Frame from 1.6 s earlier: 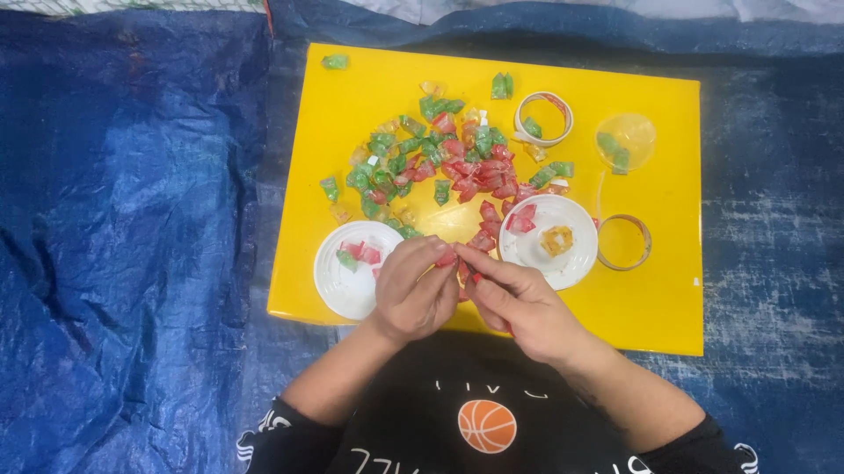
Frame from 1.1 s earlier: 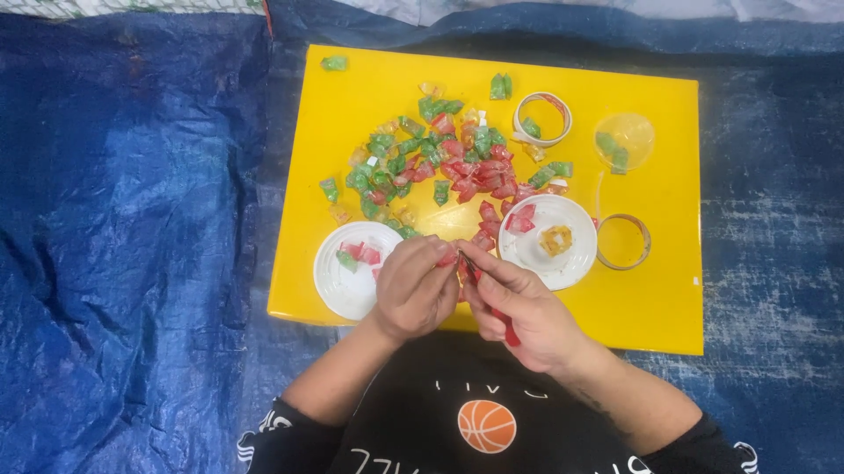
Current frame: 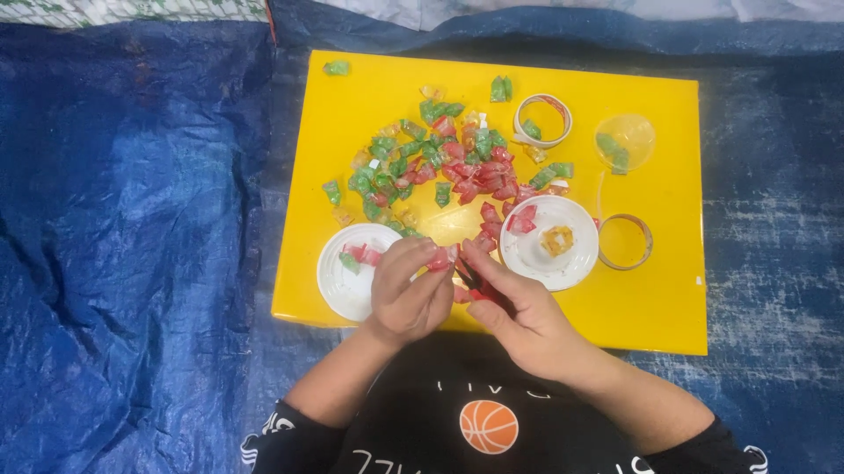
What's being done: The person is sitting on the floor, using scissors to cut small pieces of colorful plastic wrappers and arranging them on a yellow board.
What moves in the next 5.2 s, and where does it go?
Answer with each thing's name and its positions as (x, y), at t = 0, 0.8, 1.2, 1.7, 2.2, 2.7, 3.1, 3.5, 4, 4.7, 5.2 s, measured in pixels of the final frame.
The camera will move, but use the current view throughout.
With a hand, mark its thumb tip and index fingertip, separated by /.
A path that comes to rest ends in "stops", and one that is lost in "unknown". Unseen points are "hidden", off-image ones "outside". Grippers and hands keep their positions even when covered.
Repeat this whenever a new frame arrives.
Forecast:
red-handled snips with black blades: (477, 284) (480, 282) (505, 271) (493, 274) (491, 267) (496, 278) (504, 273) (507, 269) (521, 264) (484, 275) (496, 279)
red plastic candy wrapper: (443, 258) (450, 265) (437, 258) (435, 237) (441, 238) (437, 239) (445, 251) (465, 264) (449, 247) stops
left hand: (450, 260)/(453, 259) (455, 272)/(458, 267) (445, 262)/(443, 262) (438, 252)/(441, 252) (439, 260)/(444, 257) (438, 259)/(442, 254) (452, 268)/(451, 268) (470, 283)/(465, 286) (446, 258)/(444, 231) (450, 262)/(446, 237) (452, 268)/(447, 240)
right hand: (475, 310)/(465, 248) (487, 294)/(462, 255) (511, 291)/(489, 239) (494, 284)/(471, 241) (474, 282)/(485, 218) (508, 274)/(472, 238) (492, 285)/(478, 234) (480, 273)/(474, 261) (506, 271)/(493, 227) (486, 291)/(472, 245) (484, 290)/(477, 235)

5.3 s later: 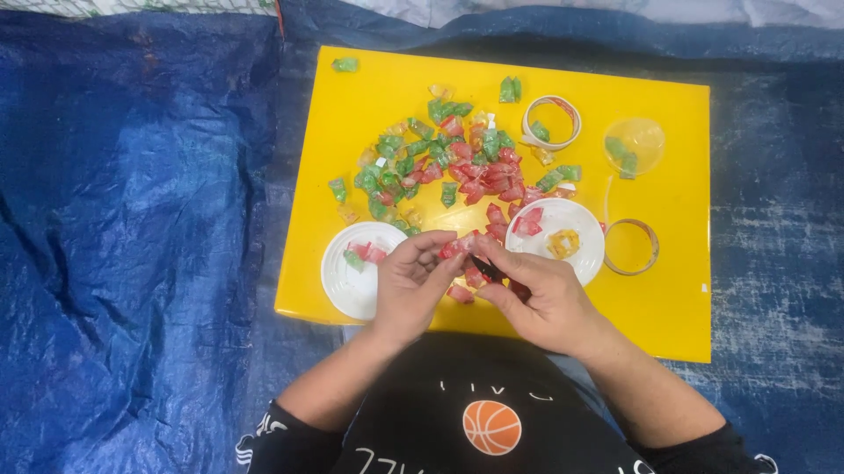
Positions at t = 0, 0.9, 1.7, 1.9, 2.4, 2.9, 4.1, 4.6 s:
red-handled snips with black blades: (500, 276) (504, 272) (501, 279) (511, 278) (518, 260) (529, 246) (496, 260) (515, 255)
red plastic candy wrapper: (458, 248) (457, 257) (464, 251) (470, 256) (456, 252) (476, 250) (471, 246) (474, 253)
left hand: (459, 263)/(454, 235) (471, 271)/(466, 245) (456, 269)/(449, 254) (460, 266)/(456, 249) (448, 240)/(450, 240) (461, 253)/(468, 250) (462, 266)/(471, 259) (461, 269)/(473, 263)
right hand: (488, 292)/(480, 235) (503, 281)/(477, 247) (490, 299)/(485, 232) (498, 292)/(478, 240) (513, 276)/(508, 210) (492, 259)/(498, 240) (508, 280)/(491, 250) (509, 280)/(485, 255)

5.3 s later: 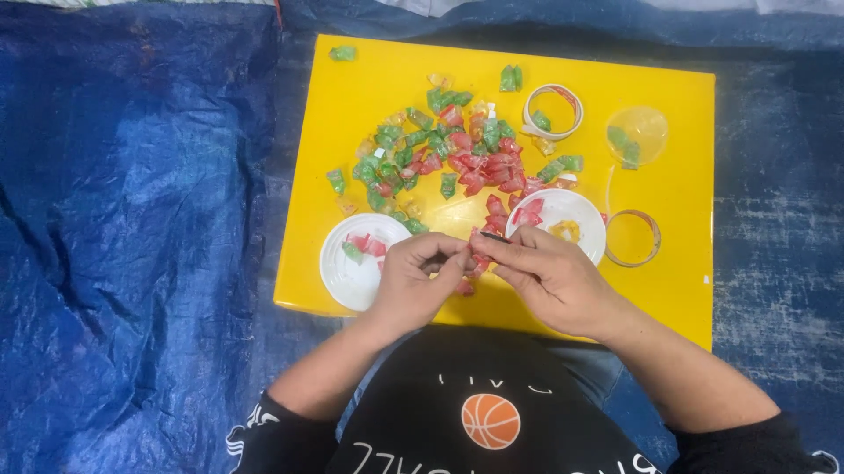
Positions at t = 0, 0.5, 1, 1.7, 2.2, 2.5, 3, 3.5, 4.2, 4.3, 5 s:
red-handled snips with black blades: (501, 240) (504, 262) (511, 257) (504, 263) (511, 272) (515, 269) (520, 266) (546, 232) (517, 240) (508, 246) (506, 274)
red plastic candy wrapper: (476, 248) (475, 249) (478, 248) (471, 245) (468, 247) (473, 249) (474, 251) (468, 258) (469, 265) stops
left hand: (464, 261)/(475, 258) (465, 266)/(476, 260) (466, 268)/(475, 260) (462, 261)/(467, 257) (467, 263)/(466, 265) (465, 257)/(467, 264) (460, 257)/(464, 266) (456, 264)/(458, 274) stops
right hand: (508, 265)/(472, 239) (516, 270)/(482, 245) (520, 261)/(488, 233) (500, 273)/(477, 227) (499, 270)/(472, 241) (500, 262)/(472, 235) (504, 257)/(476, 228) (546, 239)/(531, 202) (514, 257)/(497, 207) (505, 264)/(492, 213) (502, 286)/(471, 248)

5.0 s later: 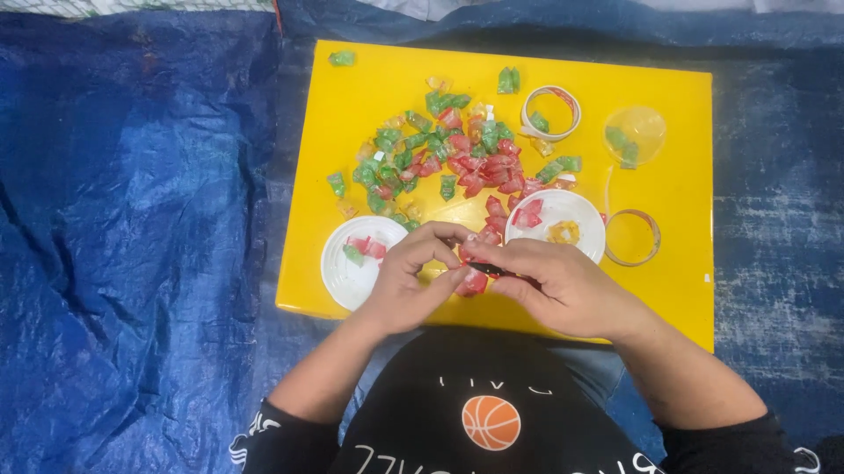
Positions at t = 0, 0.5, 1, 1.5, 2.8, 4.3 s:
red-handled snips with black blades: (506, 274) (503, 248) (495, 258) (487, 269) (523, 259) (519, 252)
red plastic candy wrapper: (470, 270) (471, 257) (472, 256) (462, 252) (480, 265) (455, 264)
left hand: (463, 271)/(458, 278) (457, 258)/(459, 268) (459, 259)/(458, 267) (459, 258)/(453, 267) (475, 276)/(477, 282) (456, 269)/(456, 267)
right hand: (502, 286)/(471, 248) (502, 267)/(467, 240) (527, 259)/(518, 221) (488, 278)/(466, 235) (484, 271)/(491, 266) (501, 263)/(506, 253)

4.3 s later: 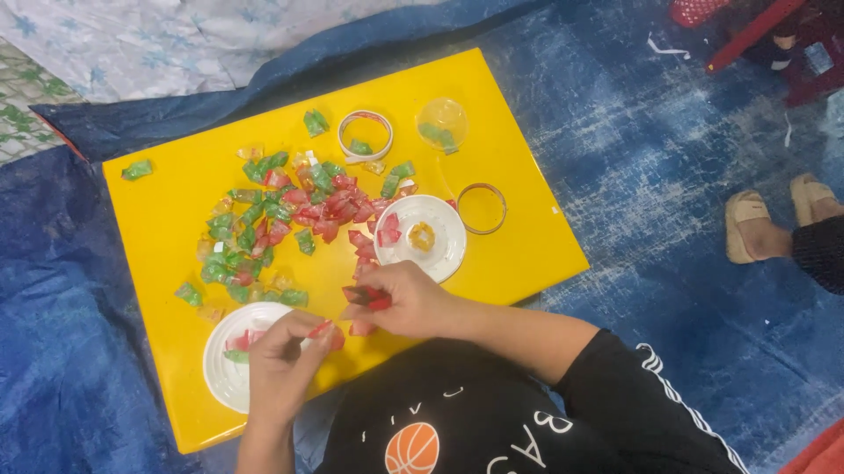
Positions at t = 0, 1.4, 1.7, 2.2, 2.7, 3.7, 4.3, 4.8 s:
red-handled snips with black blades: (369, 298) (334, 335) (320, 342) (346, 308) (341, 325) (341, 345) (345, 296) (352, 279)
red plastic candy wrapper: (326, 334) (311, 320) (310, 336) (312, 326) (300, 321) (309, 338) (315, 335) (323, 333)
left hand: (329, 338)/(327, 337) (308, 322)/(309, 313) (305, 338)/(307, 329) (298, 331)/(310, 327) (303, 340)/(299, 326) (315, 349)/(314, 346) (325, 359)/(327, 355) (327, 351)/(330, 339)
right hand: (356, 318)/(359, 304) (342, 346)/(309, 311) (330, 351)/(292, 327) (358, 310)/(325, 286) (351, 335)/(321, 287) (353, 347)/(317, 330) (326, 337)/(315, 244) (332, 321)/(328, 237)

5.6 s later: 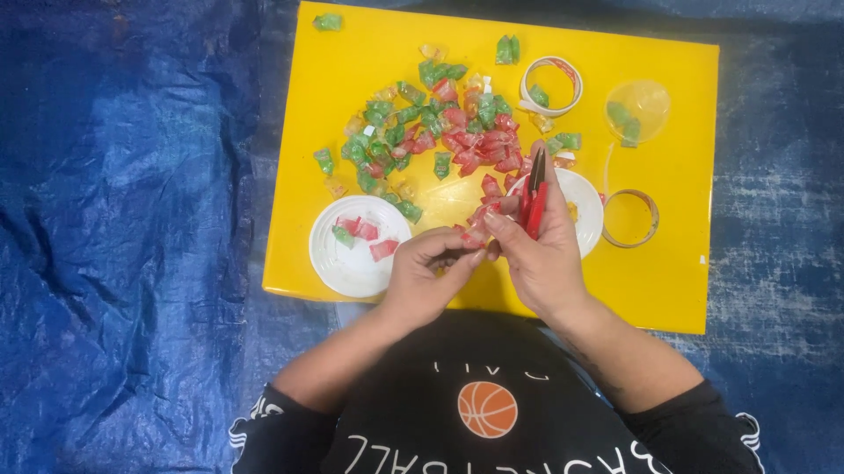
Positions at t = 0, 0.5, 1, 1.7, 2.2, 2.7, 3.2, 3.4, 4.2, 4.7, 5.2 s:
red-handled snips with black blades: (534, 198) (531, 200) (517, 238) (497, 262) (481, 255) (514, 275) (493, 275) stops
red plastic candy wrapper: (473, 236) (474, 232) (463, 221) (461, 219) (457, 221) (456, 235) stops
left hand: (482, 260)/(483, 248) (483, 258)/(486, 250) (460, 251)/(463, 245) (461, 251)/(467, 244) (462, 250)/(464, 242) (456, 256)/(457, 248) (459, 248)/(454, 240) (454, 246)/(456, 243) (449, 254)/(449, 263) (453, 250)/(454, 254) (453, 251)/(454, 253)
right hand: (490, 218)/(532, 148) (493, 218)/(513, 171) (507, 254)/(504, 212) (498, 267)/(467, 229) (488, 261)/(459, 227) (500, 253)/(465, 238) (490, 260)/(461, 234) (489, 261)/(463, 237) (497, 267)/(467, 242) (489, 283)/(460, 234) (491, 287)/(462, 240)

